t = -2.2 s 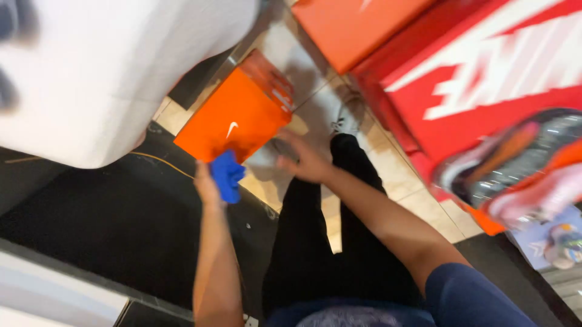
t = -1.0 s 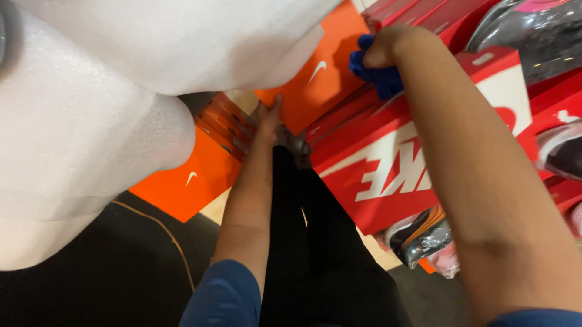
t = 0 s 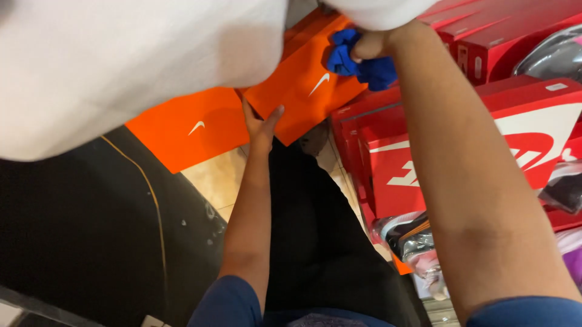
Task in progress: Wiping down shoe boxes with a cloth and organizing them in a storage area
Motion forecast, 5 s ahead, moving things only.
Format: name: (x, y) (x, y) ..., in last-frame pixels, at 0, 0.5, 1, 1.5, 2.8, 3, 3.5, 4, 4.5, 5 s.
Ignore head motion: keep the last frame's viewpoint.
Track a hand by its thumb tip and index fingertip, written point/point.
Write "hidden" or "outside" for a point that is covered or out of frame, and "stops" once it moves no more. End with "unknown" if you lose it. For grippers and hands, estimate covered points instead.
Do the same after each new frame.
blue cleaning cloth: (359, 62) (311, 97) (320, 264) (550, 199) (538, 173) (428, 207) (481, 188) (552, 122) (465, 161) (358, 169)
orange Nike shoe box: (309, 82) (253, 126) (230, 243) (448, 216) (452, 198) (474, 207) (511, 235) stops
left hand: (281, 106)/(250, 88) (233, 155)/(188, 137) (204, 265)/(164, 238) (383, 231)/(359, 190) (426, 155)/(405, 135) (412, 141)/(406, 129) (432, 215)/(442, 191) (551, 141)/(543, 88) (497, 175)/(457, 144) (365, 175)/(354, 153)
right hand: (360, 58)/(355, 49) (308, 94)/(289, 77) (330, 270)/(294, 219) (575, 212)/(576, 158) (480, 175)/(541, 155) (382, 221)/(408, 194) (439, 214)/(463, 185) (459, 183)/(532, 169) (451, 190)/(529, 180) (450, 194)/(527, 184)

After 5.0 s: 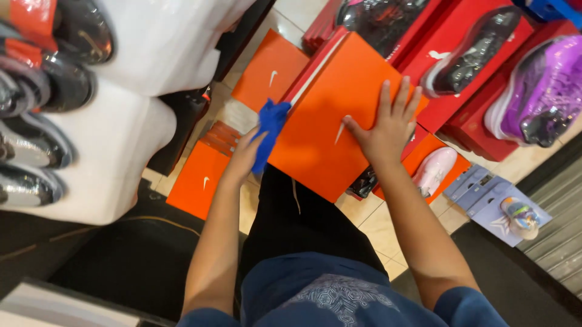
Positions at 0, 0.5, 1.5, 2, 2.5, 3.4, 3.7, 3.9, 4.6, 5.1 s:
blue cleaning cloth: (269, 132) (301, 185) (350, 139) (376, 161) (407, 162) (432, 123) (396, 158) (492, 137) (423, 90) (347, 168)
orange Nike shoe box: (340, 120) (340, 120) (340, 120) (356, 128) (364, 158) (352, 146) (353, 143) (354, 143) (359, 146) (356, 148)
left hand: (268, 131)/(267, 124) (285, 175)/(282, 164) (332, 144)/(332, 139) (310, 103)/(295, 109) (335, 157)/(331, 120) (330, 132)/(320, 95) (329, 127)/(317, 91) (330, 128)/(318, 90) (336, 128)/(322, 88) (319, 113)/(319, 92)
right hand: (344, 118)/(385, 80) (346, 112)/(388, 76) (352, 152)/(372, 131) (336, 186)/(348, 165) (386, 168)/(404, 157) (429, 133)/(424, 119) (389, 166)/(392, 155) (504, 155)/(516, 145) (417, 69)/(424, 75) (329, 202)/(324, 175)

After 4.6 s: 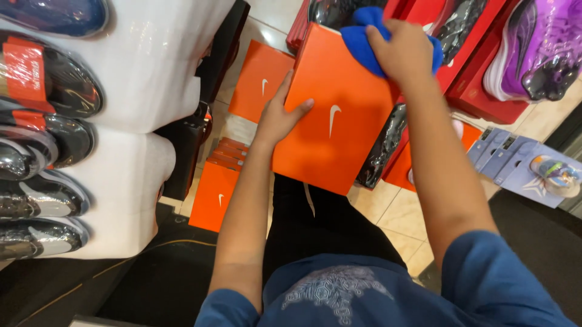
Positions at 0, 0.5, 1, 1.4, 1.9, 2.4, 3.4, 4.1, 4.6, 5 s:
blue cleaning cloth: (382, 44) (336, 136) (357, 153) (375, 120) (346, 171) (264, 128) (448, 104) (414, 66) (419, 66) (429, 51)
orange Nike shoe box: (336, 111) (335, 114) (339, 112) (333, 117) (340, 121) (333, 112) (386, 81) (348, 105) (358, 100) (363, 98)
left hand: (311, 100)/(291, 70) (292, 91)/(290, 74) (298, 92)/(294, 76) (296, 93)/(289, 77) (341, 200)/(340, 144) (270, 116)/(260, 100) (455, 152)/(446, 126) (436, 94)/(440, 70) (432, 98)/(449, 72) (450, 79)/(463, 51)
right hand: (369, 26)/(380, 30) (329, 171)/(316, 147) (334, 181)/(336, 159) (370, 124)/(382, 111) (358, 168)/(346, 160) (336, 157)/(389, 125) (427, 170)/(471, 119) (415, 172)/(428, 125) (429, 171)/(440, 118) (438, 168)/(443, 114)

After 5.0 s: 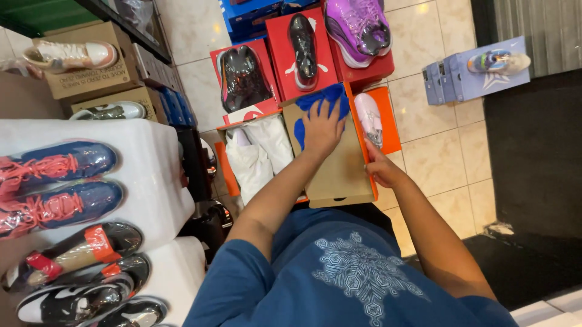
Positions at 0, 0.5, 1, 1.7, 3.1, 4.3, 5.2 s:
blue cleaning cloth: (321, 109) (311, 104) (300, 111) (337, 135) (314, 168) (296, 203) (271, 269)
orange Nike shoe box: (296, 154) (297, 148) (298, 148) (297, 145) (297, 152) (291, 136) (268, 225)
left hand: (343, 119)/(341, 100) (331, 115)/(329, 97) (316, 120)/(312, 101) (351, 153)/(355, 139) (312, 175)/(311, 163) (279, 180)/(275, 176) (251, 257)/(258, 255)
right hand: (368, 174)/(355, 137) (368, 169)/(353, 133) (369, 172)/(356, 135) (370, 168)/(356, 132) (348, 181)/(356, 141) (300, 107)/(304, 89) (273, 208)/(269, 190)

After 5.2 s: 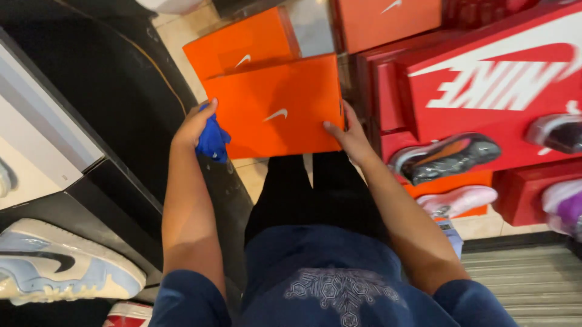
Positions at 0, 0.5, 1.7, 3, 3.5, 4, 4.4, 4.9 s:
blue cleaning cloth: (213, 136) (189, 105) (196, 99) hidden hidden outside outside outside
orange Nike shoe box: (276, 109) (232, 70) (241, 57) (245, 16) stops
orange Nike shoe box: (389, 20) (389, 20) (389, 20) (384, 2) (382, 0) outside outside outside
left hand: (216, 99)/(219, 104) (190, 72)/(192, 74) (198, 68)/(179, 64) (341, 25)/(330, 29) (345, 5)/(333, 7) outside outside outside
right hand: (318, 120)/(335, 97) (266, 69)/(280, 50) (271, 54)/(294, 35) unknown

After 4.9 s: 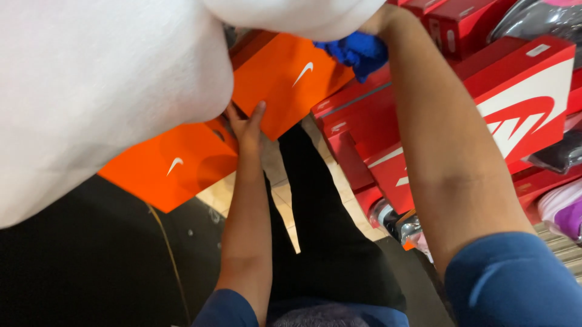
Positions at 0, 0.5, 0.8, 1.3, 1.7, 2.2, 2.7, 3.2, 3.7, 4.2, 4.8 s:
blue cleaning cloth: (356, 53) (344, 63) (348, 62) (363, 98) (404, 145) (581, 219) (547, 146) (536, 121) outside (530, 147) (580, 115)
orange Nike shoe box: (291, 77) (275, 92) (280, 97) (291, 133) (319, 162) (443, 189) (454, 155) (430, 146) (491, 166) (476, 163) (478, 162)
left hand: (270, 95)/(230, 88) (280, 128)/(226, 126) (285, 138)/(228, 135) (286, 177)/(229, 171) (291, 218)/(240, 204) (363, 225)/(330, 194) (409, 207)/(379, 174) (382, 204)/(371, 173) (415, 181)/(407, 158) (420, 132)/(412, 117) (410, 129)/(405, 116)
right hand: (356, 33)/(358, 32) (323, 13)/(326, 17) (335, 59)/(344, 37) (357, 94)/(341, 59) (407, 151)/(409, 78) (581, 225)/outside (565, 122)/(541, 118) (527, 93)/(512, 103) outside (481, 160)/(522, 132) (503, 122)/(577, 87)

